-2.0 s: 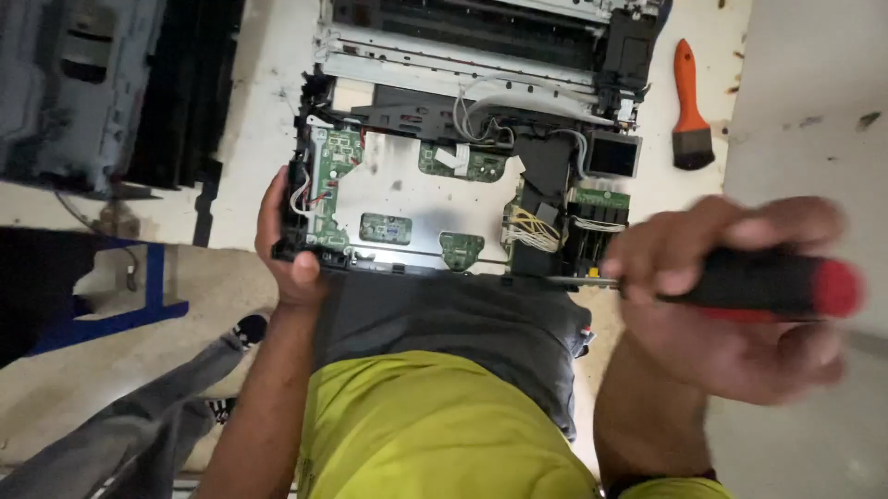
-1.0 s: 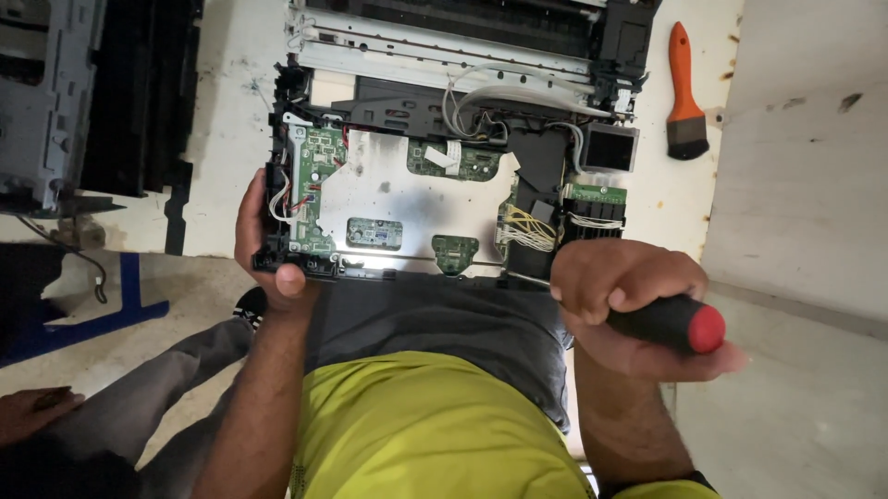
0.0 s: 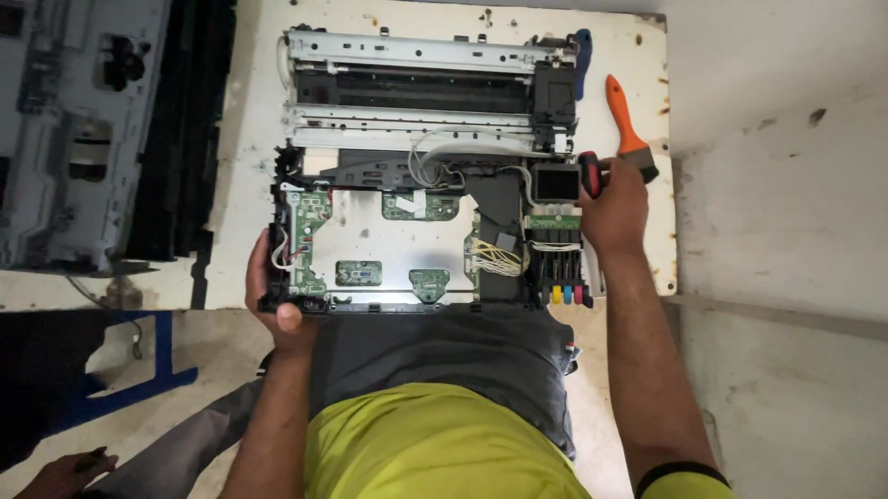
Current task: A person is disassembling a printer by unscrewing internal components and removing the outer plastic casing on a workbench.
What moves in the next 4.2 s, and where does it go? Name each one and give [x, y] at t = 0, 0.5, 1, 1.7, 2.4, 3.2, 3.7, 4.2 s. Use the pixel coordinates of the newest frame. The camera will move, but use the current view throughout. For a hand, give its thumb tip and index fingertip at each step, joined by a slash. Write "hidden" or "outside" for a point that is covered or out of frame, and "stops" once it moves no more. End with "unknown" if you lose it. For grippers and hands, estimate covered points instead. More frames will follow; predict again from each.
open printer chassis with circuit board: [430, 173] [424, 177] [429, 200] [438, 212] [431, 240] [433, 190] [427, 185] [429, 206]
red and black screwdriver: [590, 183] [608, 187] [608, 187] [608, 187] [608, 187] [608, 187] [608, 187] hidden
left hand: [284, 321]/[262, 236] [285, 321]/[262, 241] [289, 318]/[262, 252] [294, 323]/[265, 254] [255, 323]/[262, 250] [285, 256]/[269, 201] [277, 267]/[271, 204] [270, 273]/[269, 209]
right hand: [581, 185]/[598, 169] [593, 242]/[597, 202] [556, 278]/[587, 221] [568, 272]/[590, 220] [588, 290]/[595, 237] [579, 225]/[587, 186] [574, 232]/[590, 186] [635, 229]/[630, 189]

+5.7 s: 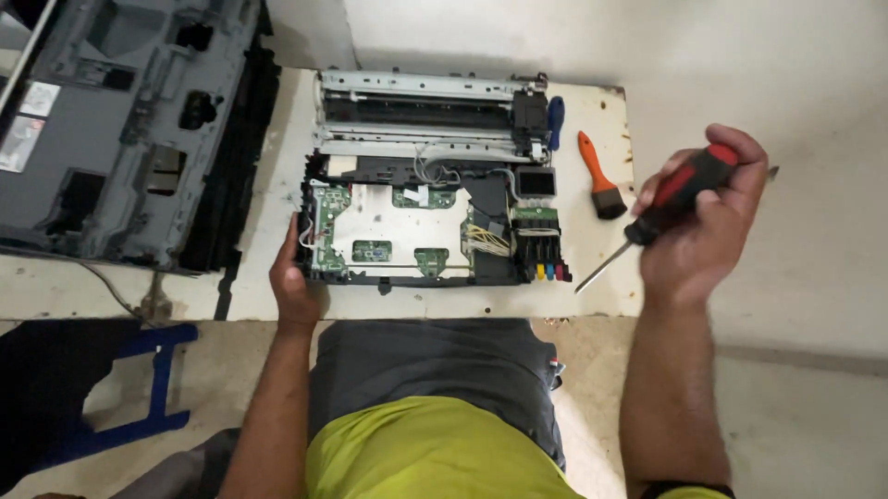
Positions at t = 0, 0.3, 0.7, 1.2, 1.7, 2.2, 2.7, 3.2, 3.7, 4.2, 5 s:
red and black screwdriver: [676, 198] [561, 236] [538, 233] [525, 249] [517, 247] [497, 227] [493, 247] [501, 257] [502, 238] stops
left hand: [290, 269]/[294, 218] [289, 269]/[294, 215] [291, 270]/[294, 214] [290, 270]/[294, 214] [291, 266]/[293, 215] [466, 266]/[485, 237] [501, 273]/[504, 259] [482, 271]/[503, 259] [485, 270]/[503, 236] [489, 259]/[505, 234] [488, 270]/[476, 266]
right hand: [695, 204]/[713, 139] [621, 229]/[579, 208] [577, 222]/[542, 211] [554, 264]/[510, 239] [542, 246]/[518, 229] [497, 244]/[494, 207] [508, 231]/[470, 228] [533, 265]/[491, 244] [559, 240]/[496, 251] [526, 232]/[520, 227] [509, 259]/[491, 176]

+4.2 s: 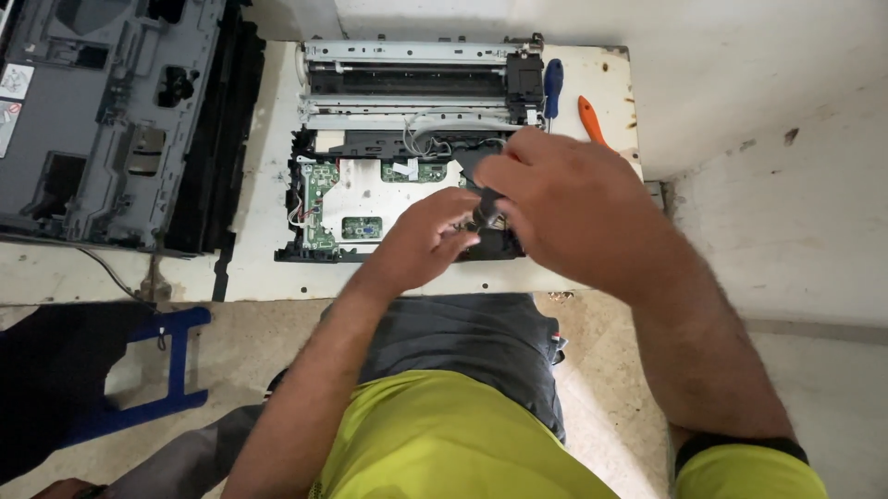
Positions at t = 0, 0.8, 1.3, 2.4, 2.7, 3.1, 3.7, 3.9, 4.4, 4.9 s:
red and black screwdriver: [488, 205] [492, 205] [510, 202] [496, 208] [486, 203] [500, 191] [503, 191] [498, 193] [496, 199] [485, 207]
left hand: [478, 232]/[496, 205] [479, 243]/[468, 239] [490, 244]/[488, 228] [484, 247]/[480, 229] [475, 243]/[473, 236] [482, 254]/[473, 224] [475, 243]/[478, 236] stops
right hand: [512, 201]/[505, 196] [491, 229]/[474, 143] [501, 215]/[508, 178] [528, 194]/[470, 173] [546, 215]/[505, 158] [517, 192]/[506, 161] [526, 192]/[507, 161] [520, 193]/[502, 162] [535, 187]/[484, 167] [523, 183]/[458, 164]

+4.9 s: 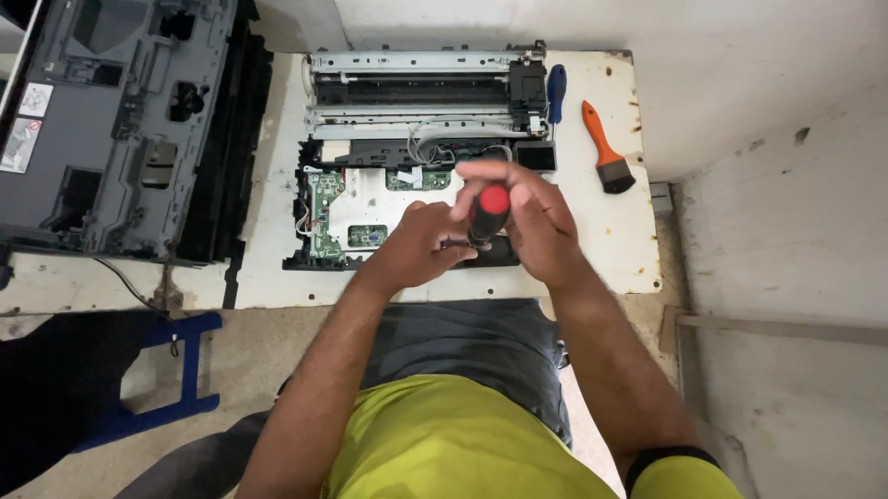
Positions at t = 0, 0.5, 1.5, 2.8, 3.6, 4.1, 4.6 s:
red and black screwdriver: [488, 213] [526, 211] [549, 149] [480, 112] [503, 109] [496, 99] [482, 111]
left hand: [482, 252]/[481, 245] [478, 250]/[484, 238] [466, 173]/[481, 165] [475, 175]/[471, 188] [521, 161]/[513, 134] [493, 166]/[496, 132] [492, 178]/[488, 157]
right hand: [526, 190]/[461, 171] [530, 210]/[518, 195] [589, 108]/[570, 114] [475, 101]/[463, 98] [455, 126]/[510, 66] [443, 141]/[482, 49] [429, 126]/[499, 106]

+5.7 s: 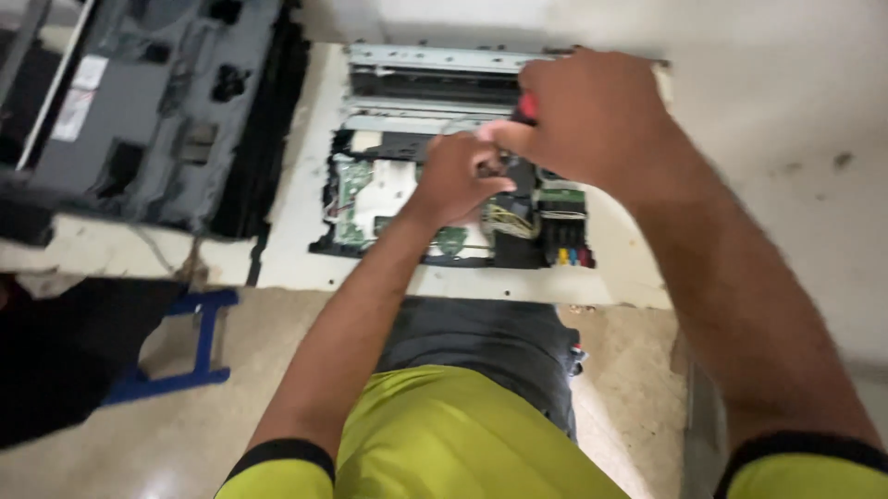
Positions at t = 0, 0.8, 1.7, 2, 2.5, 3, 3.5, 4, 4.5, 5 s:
red and black screwdriver: [523, 114] [549, 133] [599, 198] [561, 199] [547, 203] [548, 202] [527, 210] [514, 201] [659, 206] [668, 283]
left hand: [517, 184]/[491, 177] [511, 170]/[517, 169] [479, 172]/[492, 158] [499, 242]/[510, 237] [510, 242]/[520, 239] [510, 246]/[521, 242] [504, 252]/[505, 244] [509, 252]/[495, 242] [489, 256]/[498, 254] [489, 254]/[491, 261]
right hand: [486, 131]/[549, 120] [551, 126]/[542, 107] [643, 203]/[614, 169] [582, 201]/[550, 181] [571, 201]/[535, 188] [573, 201]/[538, 189] [553, 207]/[511, 192] [537, 194]/[486, 177] [743, 181]/[696, 173] [727, 267]/[697, 261]

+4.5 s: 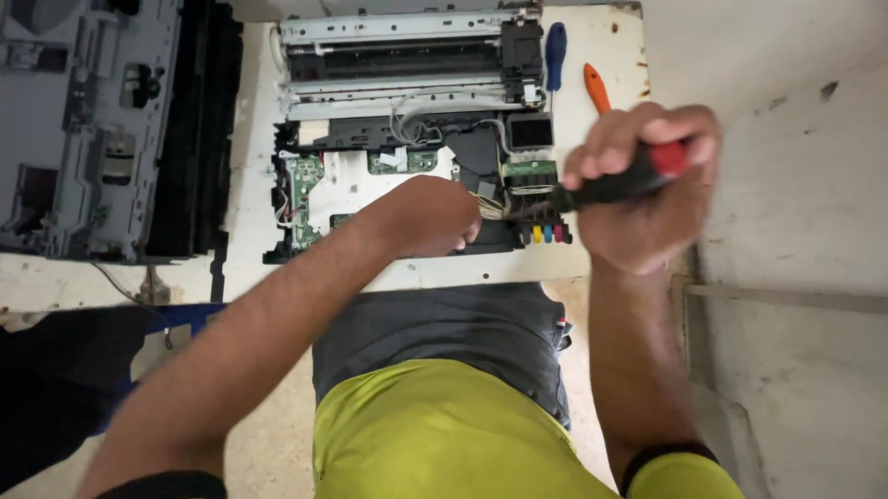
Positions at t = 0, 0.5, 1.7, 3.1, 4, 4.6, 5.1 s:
red and black screwdriver: [617, 180] [649, 249] [582, 190] [561, 196] stops
left hand: [457, 243]/[466, 239] [458, 240]/[461, 247] [405, 256]/[406, 242] [376, 269]/[386, 270] [373, 259]/[370, 277] [401, 222]/[381, 253] [475, 131]/[505, 133]
right hand: [706, 143]/[655, 138] [702, 230]/[669, 227] [584, 170]/[622, 154] [466, 232]/[462, 229] [464, 238]/[463, 235] [512, 165]/[515, 170] [547, 77]/[570, 51]

